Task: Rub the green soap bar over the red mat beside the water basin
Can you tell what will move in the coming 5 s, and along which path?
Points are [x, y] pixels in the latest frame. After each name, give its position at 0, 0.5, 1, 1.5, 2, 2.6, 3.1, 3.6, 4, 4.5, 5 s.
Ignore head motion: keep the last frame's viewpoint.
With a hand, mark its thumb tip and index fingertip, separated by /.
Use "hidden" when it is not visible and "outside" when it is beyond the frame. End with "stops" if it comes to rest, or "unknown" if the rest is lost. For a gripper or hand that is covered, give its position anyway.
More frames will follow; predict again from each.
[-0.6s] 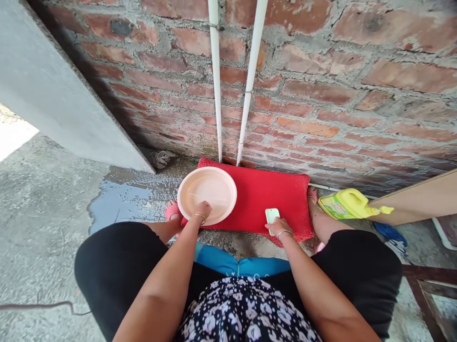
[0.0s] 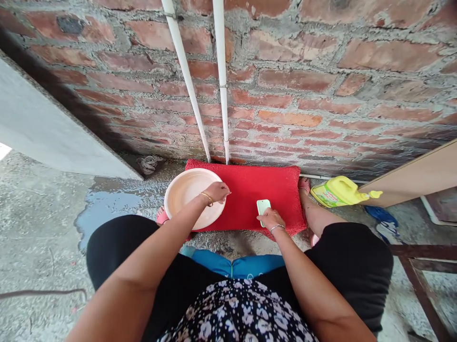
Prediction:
pale green soap bar: [264, 209] [234, 200] [230, 196] [288, 200] [293, 201] [296, 214] [228, 213] [253, 209] [234, 198] [244, 185] [257, 182]
left hand: [226, 193]/[228, 196] [223, 188]/[224, 188] [197, 200]/[198, 195] [201, 199]/[202, 193] [199, 199]/[201, 193] [197, 199]/[198, 194] [191, 203]/[192, 196] [188, 205]/[189, 198] [198, 208]/[200, 203] [208, 213]/[205, 193] [208, 217]/[206, 192]
right hand: [259, 216]/[264, 216] [233, 209]/[238, 204] [228, 204]/[234, 200] [281, 204]/[290, 203] [288, 204]/[298, 205] [285, 217]/[295, 216] [220, 220]/[226, 221] [243, 214]/[252, 215] [232, 207]/[237, 204] [239, 193]/[244, 188] [250, 189]/[256, 184]

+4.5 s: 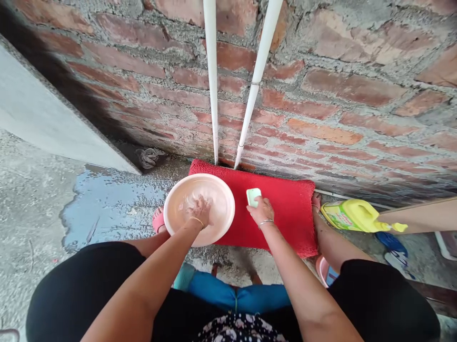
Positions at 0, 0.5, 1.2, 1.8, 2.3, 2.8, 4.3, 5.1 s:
pale green soap bar: [254, 198] [269, 196] [278, 186] [257, 174] [310, 193] [241, 189] [315, 204] [261, 204]
right hand: [249, 207]/[254, 201] [261, 202]/[267, 197] [275, 194]/[279, 187] [256, 183]/[258, 176] [299, 195]/[307, 195] [241, 198]/[242, 191] [304, 206]/[312, 205] [258, 214]/[262, 207]

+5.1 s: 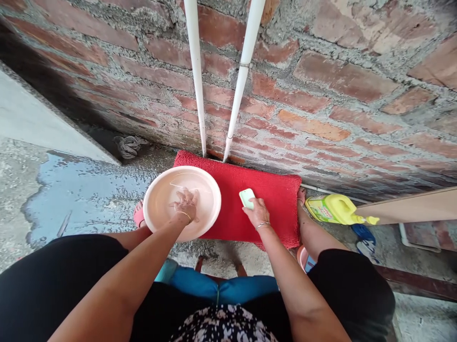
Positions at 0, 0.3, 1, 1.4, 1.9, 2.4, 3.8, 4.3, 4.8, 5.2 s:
pale green soap bar: [248, 199] [294, 216] [295, 215] [225, 206] [236, 222] [269, 230] hidden [288, 229] [290, 224] [296, 237]
right hand: [245, 208]/[249, 201] [285, 216]/[292, 216] [282, 215]/[290, 215] [215, 216]/[222, 213] [226, 230]/[234, 230] [261, 236]/[269, 234] unknown

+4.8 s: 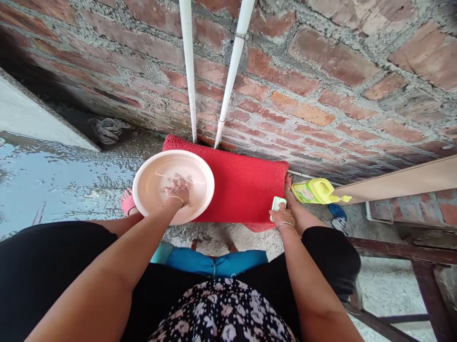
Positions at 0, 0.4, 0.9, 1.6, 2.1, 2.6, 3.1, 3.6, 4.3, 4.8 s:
pale green soap bar: [278, 206] [282, 217] [280, 214] [274, 203] [271, 195] [272, 188] [240, 203] [269, 217] [269, 215] [233, 202]
right hand: [272, 211]/[281, 207] [275, 217]/[284, 214] [274, 217]/[282, 213] [271, 211]/[278, 205] [268, 203]/[275, 198] [266, 195]/[274, 189] [234, 211]/[243, 203] [262, 223]/[270, 217] [261, 220]/[269, 215] [231, 214]/[236, 206]

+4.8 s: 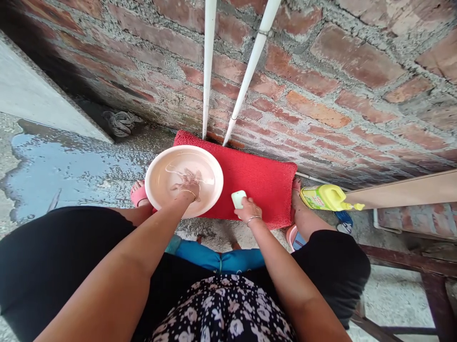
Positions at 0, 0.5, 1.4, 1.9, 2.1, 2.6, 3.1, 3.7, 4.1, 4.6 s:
pale green soap bar: [239, 199] [240, 198] [232, 192] [269, 200] [240, 187] [282, 202] [228, 184] [262, 194] [233, 186] [268, 195]
right hand: [237, 211]/[242, 204] [237, 209]/[242, 202] [230, 201]/[235, 194] [261, 204]/[268, 204] [235, 195]/[241, 191] [272, 202]/[280, 203] [222, 192]/[228, 188] [255, 199]/[262, 198] [229, 195]/[235, 190] [259, 199]/[266, 199]

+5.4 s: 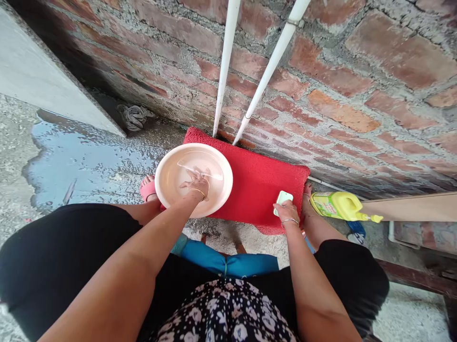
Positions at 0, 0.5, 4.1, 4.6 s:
pale green soap bar: [283, 200] [238, 184] [252, 193] [252, 193]
small pink plastic tub: [309, 243] [309, 243] hidden [343, 283]
left hand: [205, 200]/[208, 170] [205, 200]/[208, 169] [197, 189]/[192, 191] [198, 189]/[195, 186]
right hand: [274, 203]/[281, 204] [232, 194]/[238, 189] unknown

